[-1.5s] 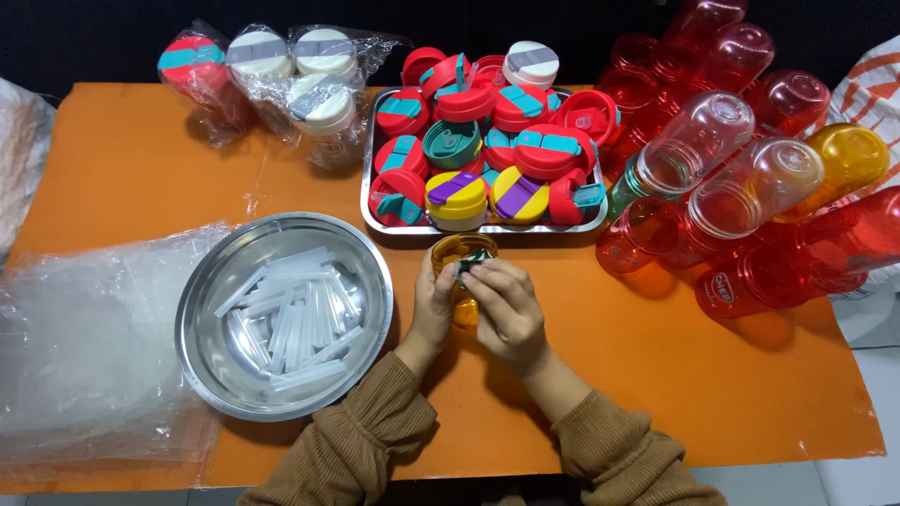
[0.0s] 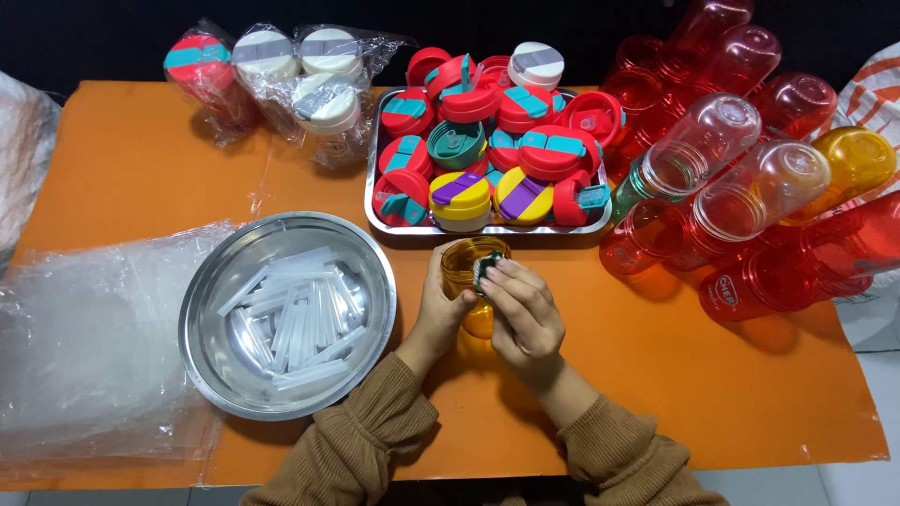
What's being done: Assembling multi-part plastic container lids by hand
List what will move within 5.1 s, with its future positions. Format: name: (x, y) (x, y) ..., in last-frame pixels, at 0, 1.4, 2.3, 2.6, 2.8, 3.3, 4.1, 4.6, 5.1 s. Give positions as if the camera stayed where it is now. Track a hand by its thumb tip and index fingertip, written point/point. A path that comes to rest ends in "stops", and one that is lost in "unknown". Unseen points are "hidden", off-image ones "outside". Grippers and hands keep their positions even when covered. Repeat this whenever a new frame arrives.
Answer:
amber plastic tumbler: (472, 281) (479, 283) (485, 314) (481, 304) (478, 287) (481, 281) (479, 292) (498, 297) (500, 277)
green and white patterned cloth: (487, 270) (502, 264) (522, 298) (519, 290) (493, 255) (503, 263) (488, 267) (510, 252) (463, 270)
left hand: (469, 293)/(464, 240) (472, 287)/(465, 238) (457, 315)/(473, 273) (478, 316)/(465, 257) (498, 308)/(446, 244) (511, 306)/(464, 242) (500, 301)/(476, 250) (515, 307)/(489, 254) (501, 311)/(479, 257)
right hand: (487, 287)/(480, 286) (503, 282)/(496, 274) (522, 271)/(506, 271) (521, 283)/(494, 259) (522, 286)/(488, 257) (524, 272)/(495, 268) (495, 286)/(487, 261) (520, 261)/(518, 251) (490, 298)/(456, 301)

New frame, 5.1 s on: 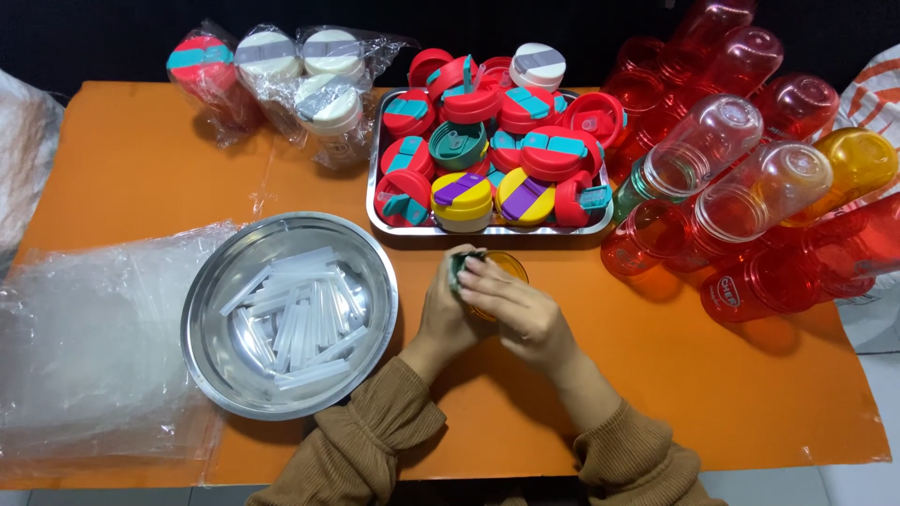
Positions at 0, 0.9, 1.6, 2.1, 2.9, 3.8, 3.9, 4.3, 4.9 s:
amber plastic tumbler: (501, 275) (437, 255) (434, 260) (439, 271) (435, 262) (474, 290) (477, 298) (480, 303) (471, 284)
green and white patterned cloth: (464, 268) (443, 269) (463, 261) (464, 289) (455, 260) (493, 288) (493, 293) (480, 288) (475, 283)
left hand: (501, 310)/(480, 256) (424, 268)/(428, 231) (443, 274)/(426, 227) (421, 267)/(429, 236) (444, 266)/(450, 233) (493, 306)/(485, 248) (499, 316)/(491, 251) (493, 320)/(492, 259) (494, 318)/(457, 240)
right hand: (490, 297)/(457, 299) (455, 326)/(440, 289) (452, 333)/(450, 280) (471, 349)/(477, 263) (451, 334)/(452, 276) (531, 264)/(494, 260) (533, 266)/(493, 260) (531, 255)/(480, 249) (523, 241)/(464, 254)

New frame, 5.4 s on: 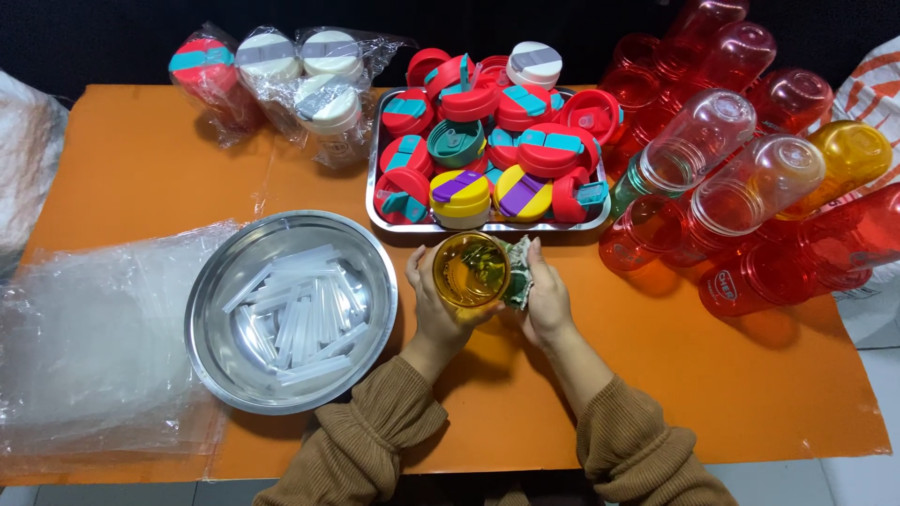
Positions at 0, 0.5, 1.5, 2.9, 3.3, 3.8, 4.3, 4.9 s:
amber plastic tumbler: (471, 277) (472, 276) (464, 272) (457, 240) stops
green and white patterned cloth: (515, 274) (493, 286) (529, 288) (625, 292) (625, 292) (625, 292) (527, 267) (536, 256)
translucent plastic straw: hidden hidden hidden hidden (442, 262) (460, 196) (444, 210) (455, 228)
left hand: (509, 312)/(449, 250) (513, 308)/(448, 249) (507, 283)/(448, 232) (423, 285)/(395, 266) (429, 264)/(452, 251) (458, 216)/(468, 208) (449, 227)/(452, 211) (453, 243)/(460, 231)
right hand: (536, 234)/(502, 250) (518, 245)/(503, 288) (545, 240)/(550, 225) (435, 292)/(427, 257) (442, 277)/(439, 227) (532, 230)/(519, 205) (506, 317)/(535, 261) (580, 228)/(575, 248)

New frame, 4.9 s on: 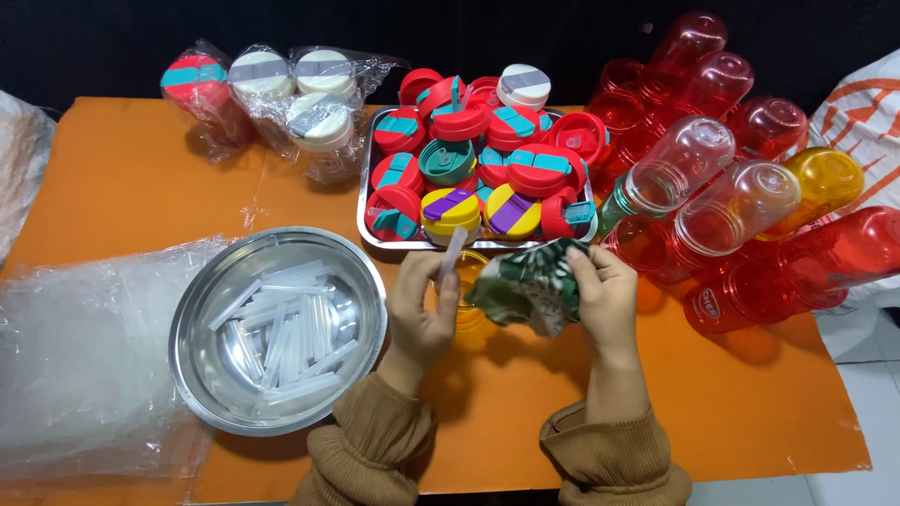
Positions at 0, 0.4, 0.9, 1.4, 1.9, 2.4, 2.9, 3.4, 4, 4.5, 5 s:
green and white patterned cloth: (532, 285) (521, 283) (488, 277) (493, 297) (504, 307) (478, 315) (498, 258) (394, 259) (415, 278) (474, 274) (502, 276)
translucent plastic straw: (451, 254) (488, 295) (403, 284) (437, 286) (419, 284) (408, 281) (387, 261) (431, 251) (438, 241) (467, 267) (483, 268)
left hand: (450, 271)/(456, 257) (480, 305)/(498, 289) (464, 279)/(428, 291) (494, 295)/(458, 294) (485, 284)/(447, 287) (491, 298)/(445, 280) (405, 259)/(424, 283) (425, 267)/(424, 311) (426, 272)/(457, 303) (461, 276)/(461, 328) (468, 277)/(477, 306)
right hand: (573, 251)/(568, 271) (544, 256)/(537, 256) (550, 267)/(545, 264) (528, 272)/(526, 267) (563, 261)/(558, 255) (481, 346)/(495, 259) (528, 245)/(541, 233) (451, 236)/(402, 230) (424, 259)/(406, 250) (488, 229)/(472, 235) (523, 236)/(514, 244)

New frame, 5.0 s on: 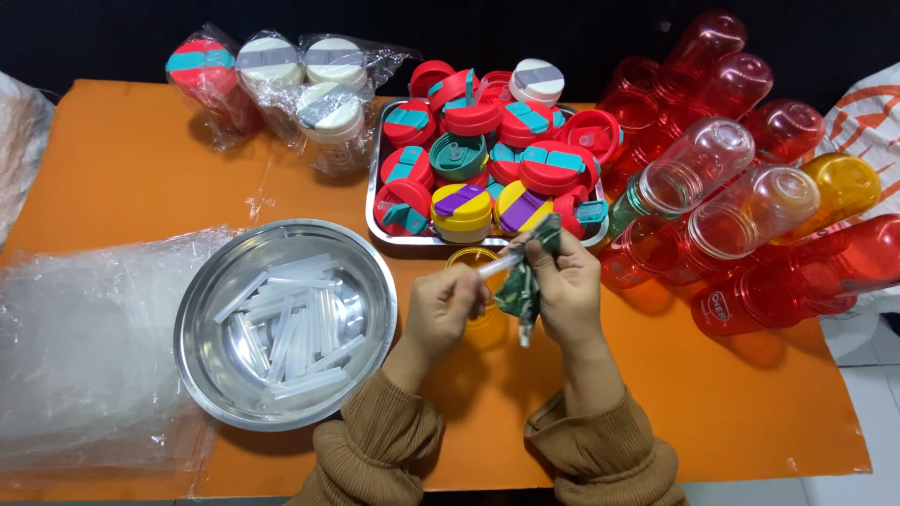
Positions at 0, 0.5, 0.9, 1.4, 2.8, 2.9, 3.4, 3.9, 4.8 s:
green and white patterned cloth: (525, 278) (491, 296) (522, 274) (492, 322) (486, 299) (500, 293) (529, 272) (483, 304) (491, 301)
translucent plastic straw: (494, 267) (454, 258) (473, 257) (504, 269) (498, 263) (498, 265) (500, 272) (481, 266) (456, 258)
left hand: (479, 276)/(486, 305) (470, 263)/(475, 253) (478, 266)/(488, 258) (487, 287)/(478, 314) (470, 274)/(476, 308) (481, 277)/(475, 318) (473, 280)/(460, 322) (454, 273)/(450, 318) (464, 265)/(459, 255)
right hand: (535, 236)/(525, 244) (483, 263)/(477, 273) (552, 253)/(524, 219) (483, 294)/(470, 283) (483, 281)/(475, 269) (501, 274)/(489, 264) (534, 253)/(534, 237) (474, 284)/(477, 259) (492, 267)/(498, 280)

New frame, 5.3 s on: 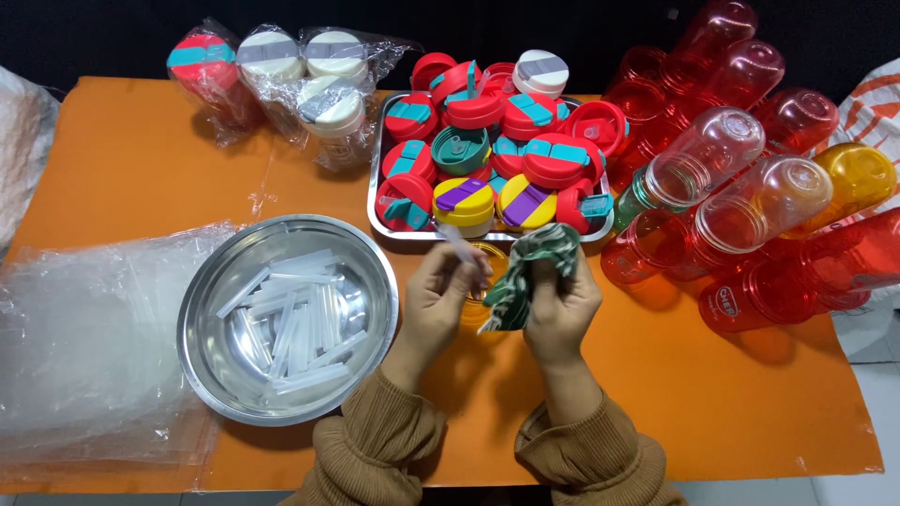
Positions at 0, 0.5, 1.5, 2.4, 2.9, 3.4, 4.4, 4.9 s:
green and white patterned cloth: (530, 273) (490, 310) (550, 290) (547, 284) (480, 300) (561, 267) (522, 277) (550, 267)
translucent plastic straw: (463, 252) (509, 262) (507, 279) (514, 280) (446, 256) (451, 250) (489, 263) (508, 269)
left hand: (470, 263)/(481, 256) (486, 275)/(472, 318) (477, 274)/(469, 322) (494, 278)/(475, 317) (463, 260)/(470, 259) (460, 262)/(473, 239) (480, 277)/(479, 260) (480, 273)/(481, 252)
right hand: (541, 250)/(528, 259) (487, 276)/(481, 273) (523, 257)/(511, 263) (556, 246)/(534, 252) (487, 266)/(480, 259) (604, 253)/(585, 230) (525, 254)/(518, 258) (548, 241)/(543, 251)

